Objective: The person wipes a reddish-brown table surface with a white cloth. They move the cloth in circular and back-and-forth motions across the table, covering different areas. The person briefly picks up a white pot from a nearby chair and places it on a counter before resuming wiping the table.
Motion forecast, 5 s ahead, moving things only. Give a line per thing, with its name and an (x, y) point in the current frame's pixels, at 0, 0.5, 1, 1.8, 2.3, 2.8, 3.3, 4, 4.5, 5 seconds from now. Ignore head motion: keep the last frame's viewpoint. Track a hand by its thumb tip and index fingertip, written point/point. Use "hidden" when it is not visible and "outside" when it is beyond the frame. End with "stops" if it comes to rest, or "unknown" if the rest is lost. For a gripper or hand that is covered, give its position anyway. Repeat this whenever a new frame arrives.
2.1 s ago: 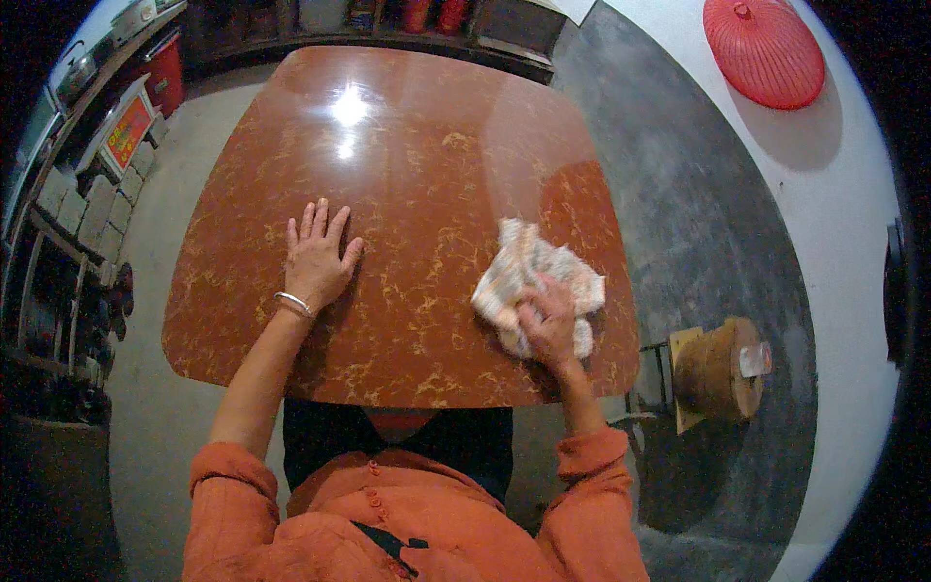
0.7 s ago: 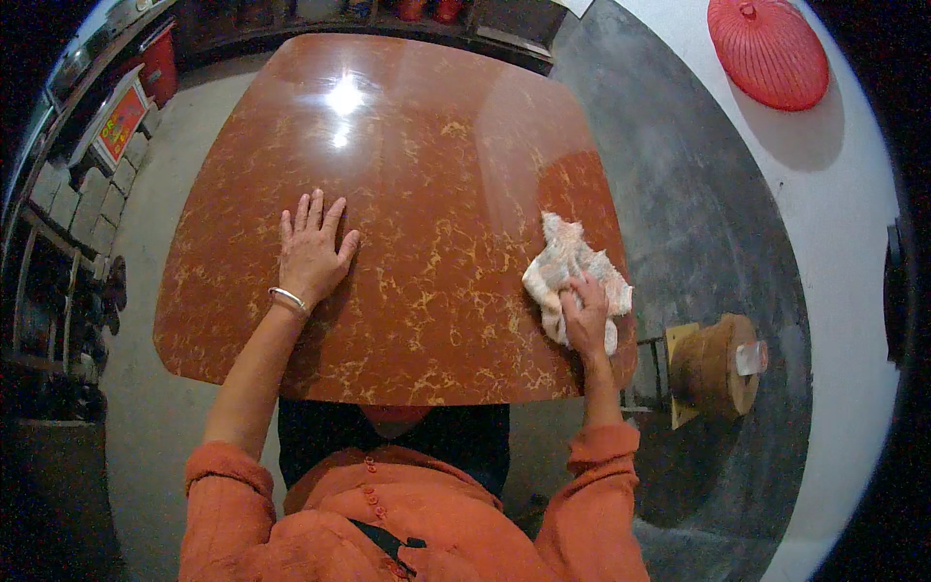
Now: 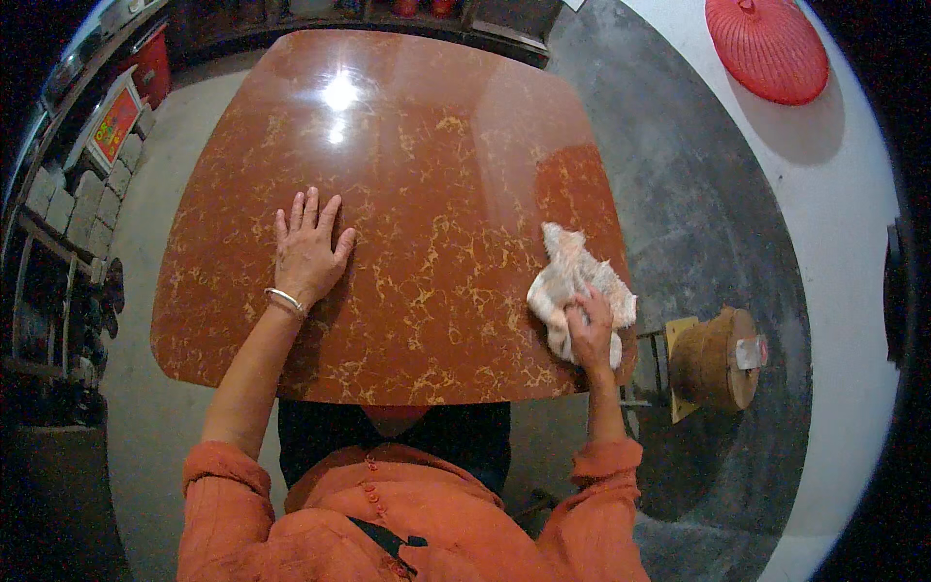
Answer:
white cloth with peach stripes: (579, 294) (485, 329) (505, 243) (466, 221) (499, 268) (425, 232) (412, 231) (347, 213) (257, 237) (284, 309)
right hand: (566, 311)/(567, 301) (493, 364)/(484, 348) (486, 256)/(486, 244) (449, 236)/(450, 223) (495, 293)/(492, 280) (497, 201)/(489, 187) (539, 205)/(533, 194) (539, 205)/(532, 199) stops

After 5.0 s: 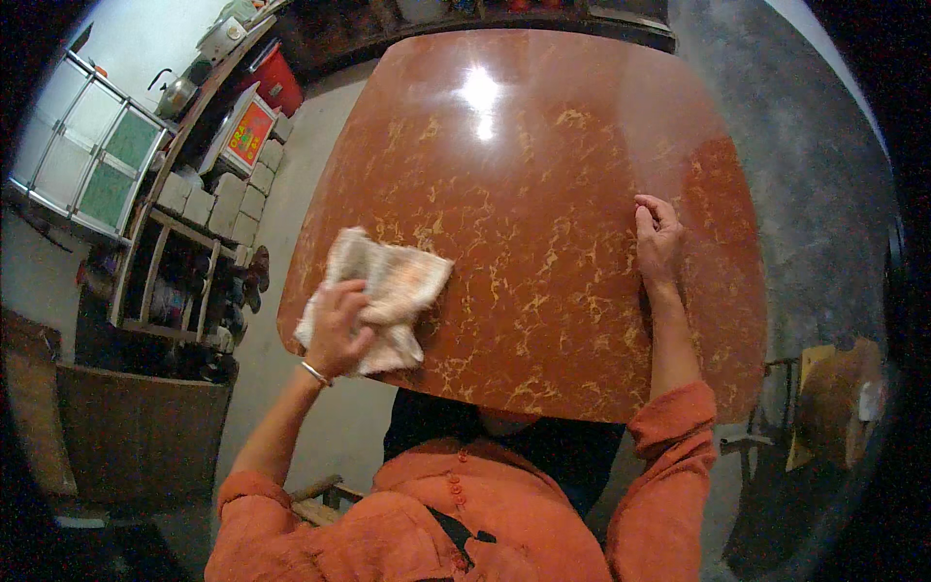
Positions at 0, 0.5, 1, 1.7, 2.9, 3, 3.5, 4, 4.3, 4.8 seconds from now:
white cloth with peach stripes: (375, 300) (428, 252) (367, 217) (361, 183) (447, 288) (411, 255) (479, 235) (499, 226) (579, 184) (598, 146)
left hand: (367, 325)/(366, 299) (427, 271)/(421, 246) (375, 230)/(366, 212) (363, 192)/(356, 186) (427, 311)/(453, 294) (402, 279)/(420, 258) (454, 274)/(453, 233) (400, 320)/(368, 276) (404, 319)/(376, 277) (406, 323)/(383, 283)
right hand: (641, 204)/(638, 197) (641, 205)/(637, 197) (635, 204)/(632, 197) (634, 209)/(630, 203) (633, 212)/(629, 205) (632, 209)/(628, 203) (610, 204)/(614, 193) (497, 270)/(498, 237) (541, 205)/(563, 189) (588, 155)/(603, 155)

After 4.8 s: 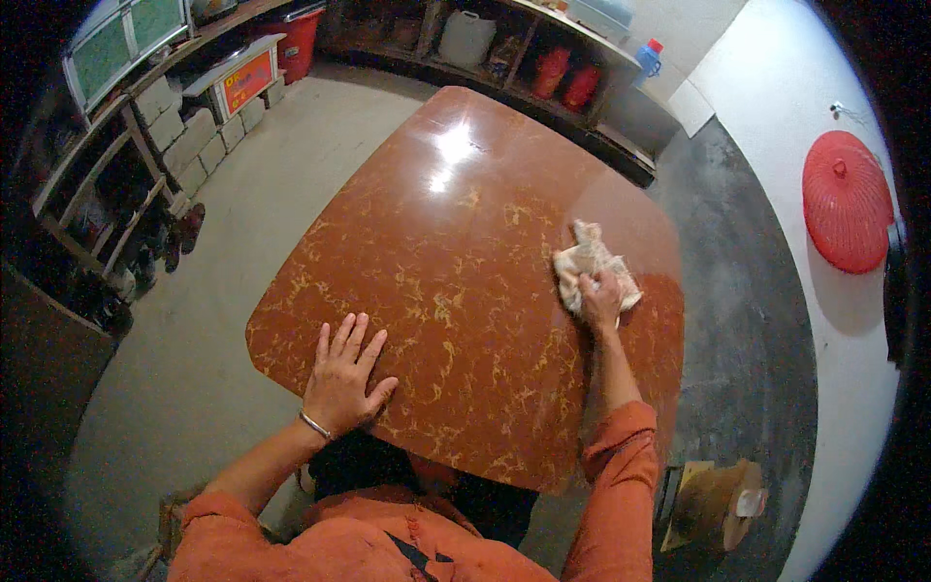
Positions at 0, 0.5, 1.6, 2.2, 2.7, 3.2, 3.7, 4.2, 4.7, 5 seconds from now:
white cloth with peach stripes: (595, 274) (536, 171) (432, 262) (471, 250) (485, 270) (485, 343) (467, 335) (466, 363) (488, 404) (475, 369)
white enamel pot with black handle: hidden hidden (168, 581) (211, 573) (225, 572) (142, 491) (122, 330) (164, 222) (217, 97) (240, 59)
left hand: (393, 381)/(382, 333) (389, 396)/(379, 347) (240, 461)/(237, 448) outside outside (185, 549)/(184, 562) (131, 414)/(126, 419) (157, 320)/(148, 326) (214, 189)/(206, 193) (235, 138)/(229, 142)
right hand: (584, 277)/(593, 281) (521, 166)/(533, 172) (428, 283)/(432, 268) (465, 272)/(469, 249) (459, 284)/(467, 256) (471, 351)/(486, 328) (440, 327)/(469, 326) (445, 375)/(461, 364) (470, 400)/(489, 393) (467, 357)/(480, 359)

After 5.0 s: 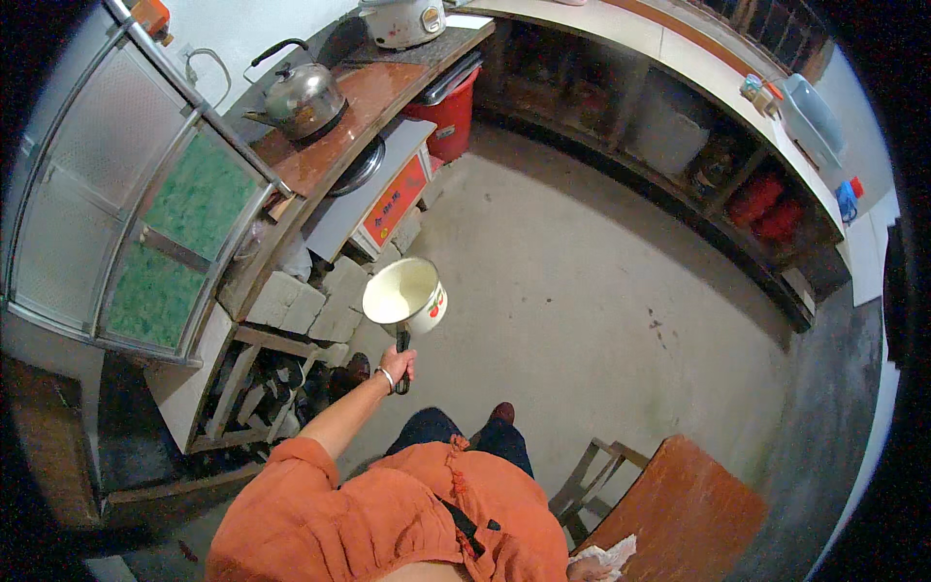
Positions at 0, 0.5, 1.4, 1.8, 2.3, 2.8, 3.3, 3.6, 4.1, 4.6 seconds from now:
white cloth with peach stripes: (604, 560) (611, 472) (561, 384) (549, 364) (550, 364) (532, 358) (612, 478) (627, 515) (607, 511) (620, 521)
white enamel pot with black handle: (406, 297) (366, 171) hidden hidden hidden hidden hidden hidden hidden hidden
left hand: (415, 350)/(409, 355) (394, 241)/(388, 246) (365, 199)/(367, 211) (373, 216)/(374, 227) (353, 229)/(346, 235) (465, 257)/(473, 251) (534, 349)/(543, 349) (579, 378)/(589, 381) (646, 406)/(673, 399) (644, 410)/(674, 395)
right hand: (602, 552)/(609, 552) (605, 471)/(611, 468) (577, 385)/(582, 389) (561, 368)/(570, 372) (561, 367)/(567, 370) (550, 365)/(552, 366) (601, 501)/(606, 502) (618, 515)/(629, 530) (605, 501)/(615, 510) (619, 512)/(624, 518)

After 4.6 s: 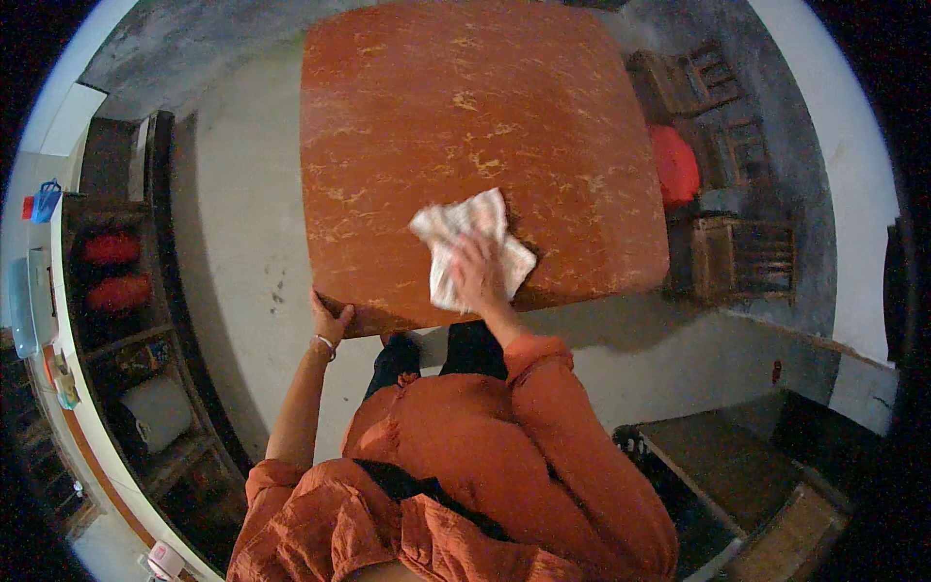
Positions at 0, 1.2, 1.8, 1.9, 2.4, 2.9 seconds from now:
white cloth with peach stripes: (471, 249) (508, 188) (526, 189) (467, 179) (479, 233) (375, 297)
left hand: (353, 307)/(314, 283) (360, 302)/(309, 294) (363, 301)/(315, 293) (360, 301)/(314, 294) (342, 293)/(321, 292) (306, 320)/(320, 310)
right hand: (463, 262)/(464, 247) (491, 201)/(490, 188) (508, 198)/(507, 186) (451, 189)/(452, 182) (472, 245)/(467, 235) (376, 315)/(366, 313)

